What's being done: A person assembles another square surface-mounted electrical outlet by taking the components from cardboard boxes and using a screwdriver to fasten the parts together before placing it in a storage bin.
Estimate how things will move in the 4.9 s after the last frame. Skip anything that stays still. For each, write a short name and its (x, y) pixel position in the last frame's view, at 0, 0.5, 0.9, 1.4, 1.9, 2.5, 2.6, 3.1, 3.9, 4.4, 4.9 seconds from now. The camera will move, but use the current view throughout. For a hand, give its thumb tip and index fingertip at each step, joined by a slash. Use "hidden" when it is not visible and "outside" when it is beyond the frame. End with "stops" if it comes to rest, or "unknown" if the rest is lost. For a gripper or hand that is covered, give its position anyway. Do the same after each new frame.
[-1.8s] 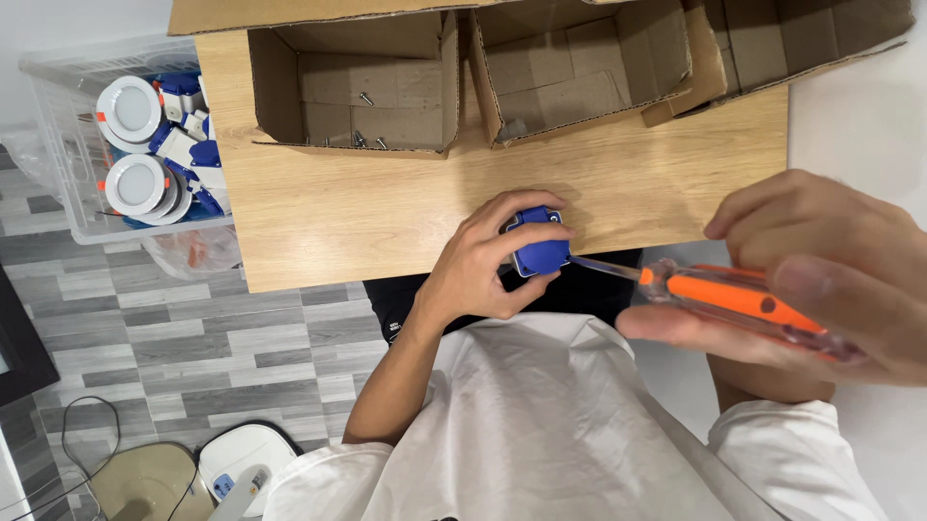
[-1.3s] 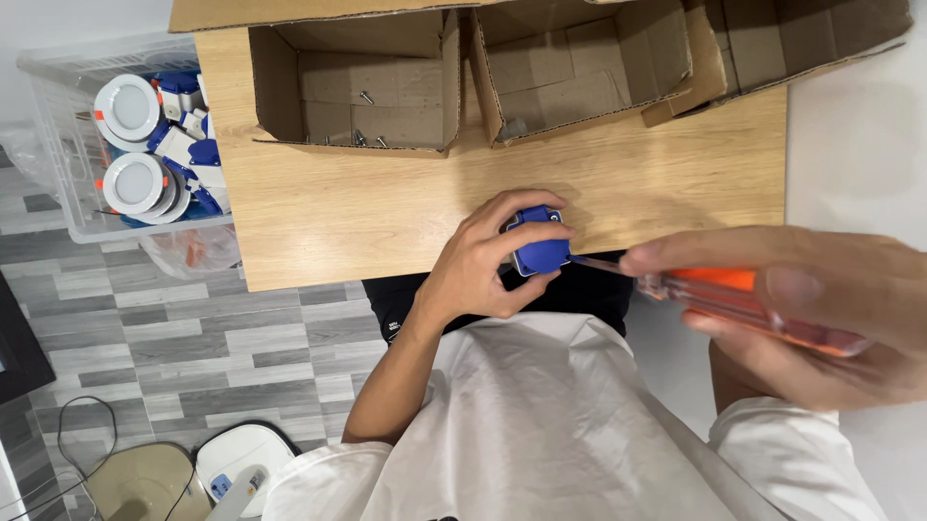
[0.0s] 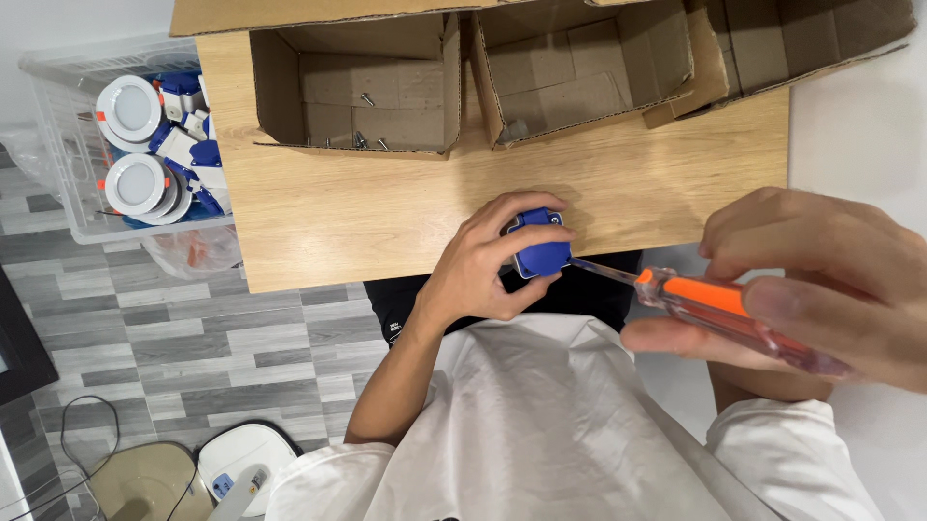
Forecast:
orange-handled screwdriver: (702, 304) (699, 319) (694, 294) (693, 279) (628, 171) (481, 103) (489, 104) (631, 193) (623, 260) (632, 265) (640, 272)
small silver screw: (368, 98) (368, 98) (368, 98) (368, 98) (368, 98) (368, 98) (358, 92) (425, 180) (439, 259) (453, 270) (459, 276)
left hand: (553, 267)/(570, 237) (556, 265)/(570, 236) (568, 247)/(564, 215) (564, 228)/(550, 204) (567, 227)/(550, 209) (565, 227)/(547, 210) (565, 230)/(550, 209) (494, 267)/(473, 234) (444, 270)/(437, 263) (450, 279)/(454, 270) (460, 284)/(450, 281)
right hand: (716, 331)/(734, 301) (759, 340)/(661, 315) (750, 307)/(685, 264) (666, 305)/(679, 262) (636, 194)/(650, 138) (492, 123)/(528, 125) (510, 119)/(548, 126) (705, 209)/(765, 191) (687, 272)/(739, 251) (700, 273)/(752, 252) (709, 284)/(757, 264)

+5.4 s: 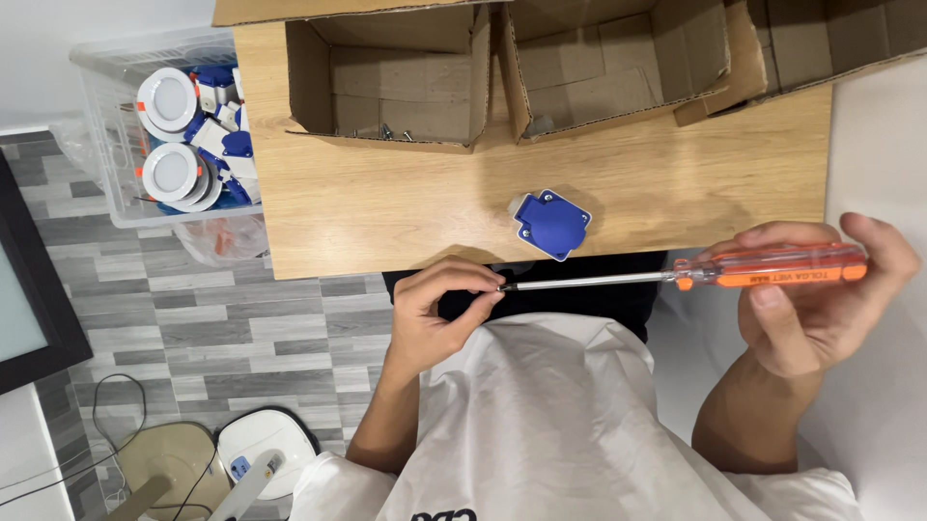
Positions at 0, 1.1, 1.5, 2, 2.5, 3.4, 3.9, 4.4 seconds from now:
orange-handled screwdriver: (691, 274) (786, 248) (778, 246) (757, 258) (775, 245) (756, 274) (750, 268) (735, 296)
blue and white square outlet: (552, 224) (546, 236) stops
small silver screw: (500, 288) (580, 253) (593, 252) stops
left hand: (503, 290)/(496, 288) (567, 259)/(581, 215) (568, 261)/(573, 206) (582, 264)/(570, 207) stops
right hand: (765, 284)/(848, 229) (841, 259)/(866, 209) (779, 265)/outside (677, 290)/(819, 204) (766, 262)/(873, 163) (719, 298)/(786, 214) (631, 271)/(809, 199) (700, 314)/(756, 261)

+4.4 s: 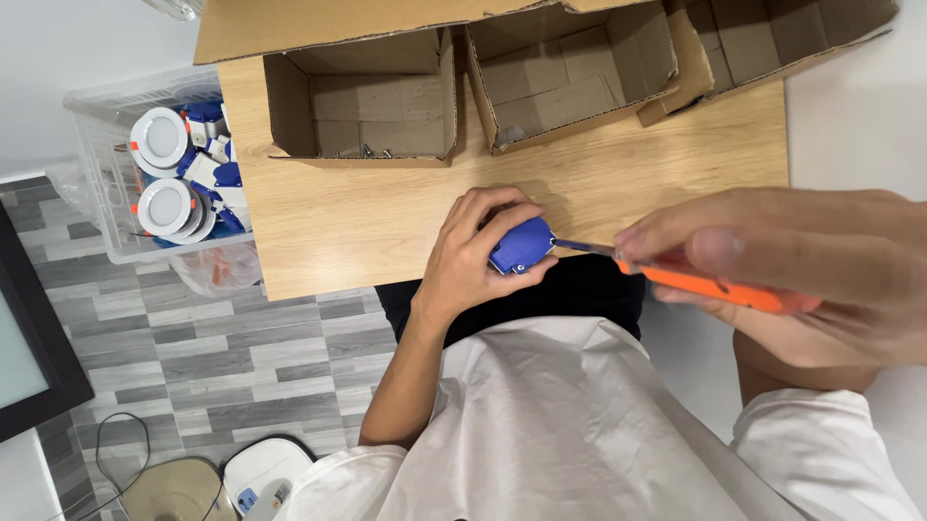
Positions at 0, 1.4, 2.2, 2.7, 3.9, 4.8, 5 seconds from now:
orange-handled screwdriver: (681, 272) (655, 257) (660, 251) (644, 273) (653, 269) (649, 241) (646, 258)
right hand: (659, 295)/(687, 236) (552, 275)/(664, 208) (592, 288)/(670, 217) (674, 305)/(660, 256) (653, 289)/(651, 241) (657, 259)/(650, 188) (610, 271)/(657, 231)

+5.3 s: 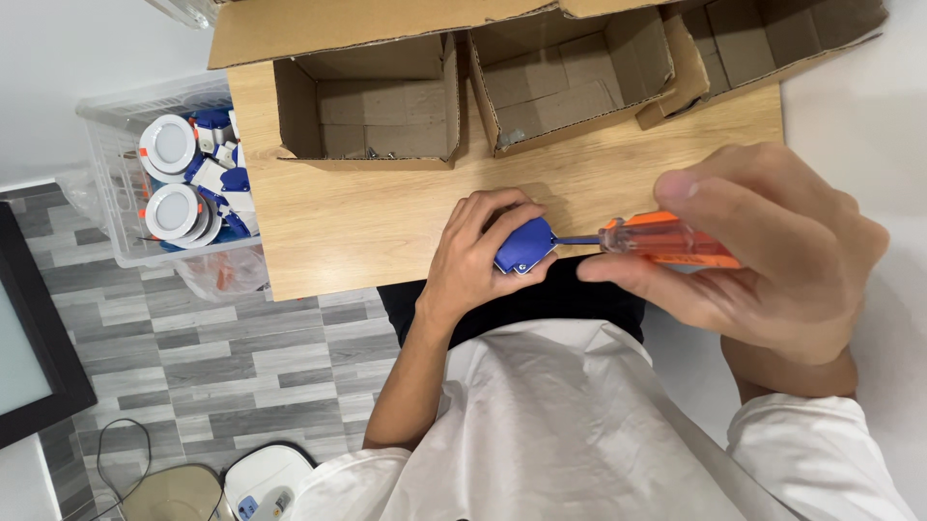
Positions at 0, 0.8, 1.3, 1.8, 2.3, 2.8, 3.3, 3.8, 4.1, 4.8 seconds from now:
orange-handled screwdriver: (649, 239) (750, 187) (659, 190) (579, 190) (576, 203) stops
blue and white square outlet: (523, 245) (524, 236) (531, 239) (536, 253) (563, 323) (552, 328) (523, 333) (523, 346) (518, 349) (528, 331)
left hand: (555, 252)/(540, 211) (548, 251)/(554, 243) (551, 257)/(563, 250) (561, 283)/(533, 213) (572, 353)/(549, 297) (546, 366)/(543, 318) (517, 361)/(507, 300) (526, 401)/(502, 318) (516, 374)/(500, 306) (523, 357)/(507, 286)
right hand: (584, 272)/(672, 191) (795, 161)/outside (692, 193)/(752, 186) (617, 220)/(634, 201) (641, 286)/(653, 263) (564, 345)/(573, 269) (545, 385)/(551, 284) (548, 367)/(544, 301) (543, 383)/(539, 308) (546, 356)/(535, 311)

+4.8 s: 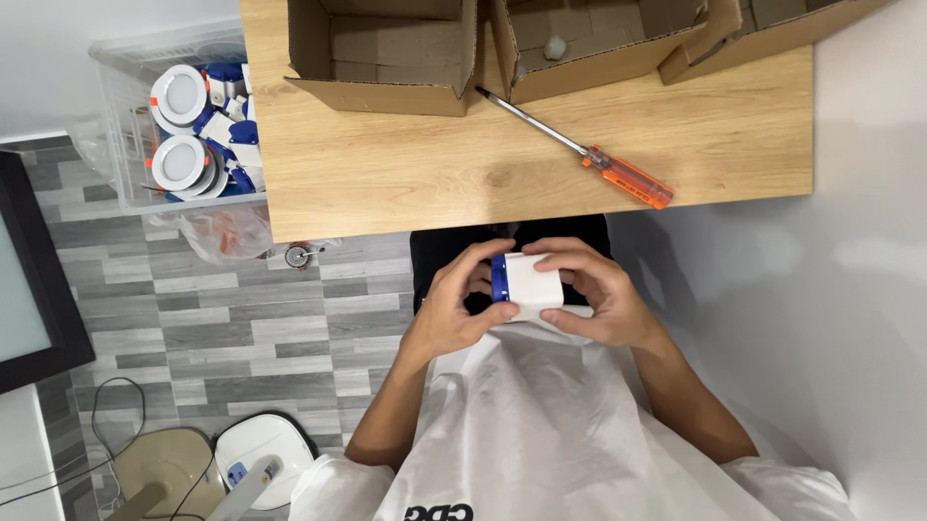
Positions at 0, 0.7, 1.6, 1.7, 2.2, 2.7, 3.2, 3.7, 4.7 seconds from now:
blue and white square outlet: (527, 285) (524, 282) (523, 275) (520, 274) (529, 282) (523, 276) (521, 281) (517, 275) (302, 250)
left hand: (520, 310)/(509, 240) (516, 309)/(502, 235) (516, 306)/(500, 225) (516, 301)/(507, 229) (524, 316)/(516, 250) (522, 305)/(505, 240) (508, 311)/(504, 229) (519, 313)/(503, 241) (295, 244)/(288, 230)
right hand: (544, 312)/(535, 265) (538, 312)/(535, 249) (540, 314)/(542, 243) (538, 316)/(539, 248) (555, 297)/(545, 242) (535, 330)/(545, 235) (535, 317)/(539, 264) (542, 299)/(541, 225) (476, 308)/(466, 252)

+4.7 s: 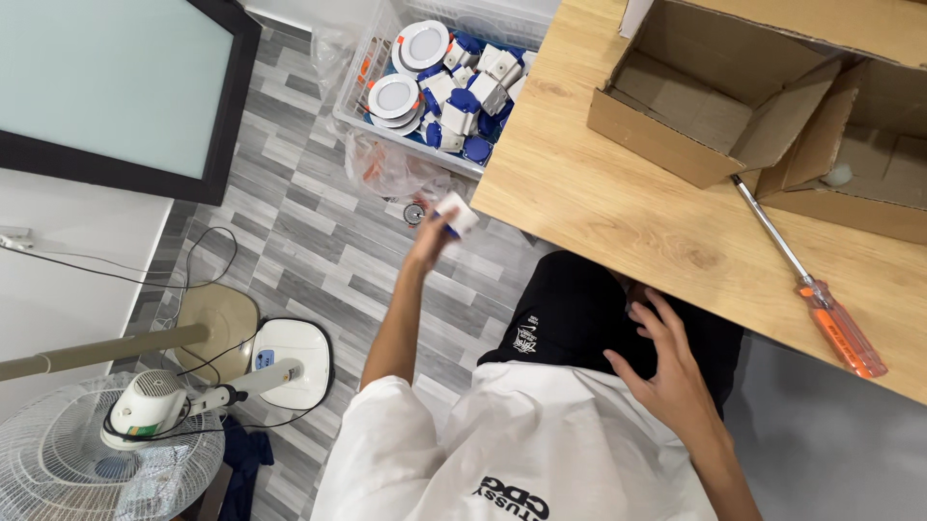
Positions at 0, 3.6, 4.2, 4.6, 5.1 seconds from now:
blue socket cover with black core: hidden outside (705, 287) (750, 282) (775, 296)
left hand: (457, 210)/(453, 195) outside (698, 314)/(713, 276) (738, 308)/(765, 291) (783, 334)/(796, 296)
right hand: (612, 357)/(636, 305) (834, 303)/(849, 289) outside outside outside

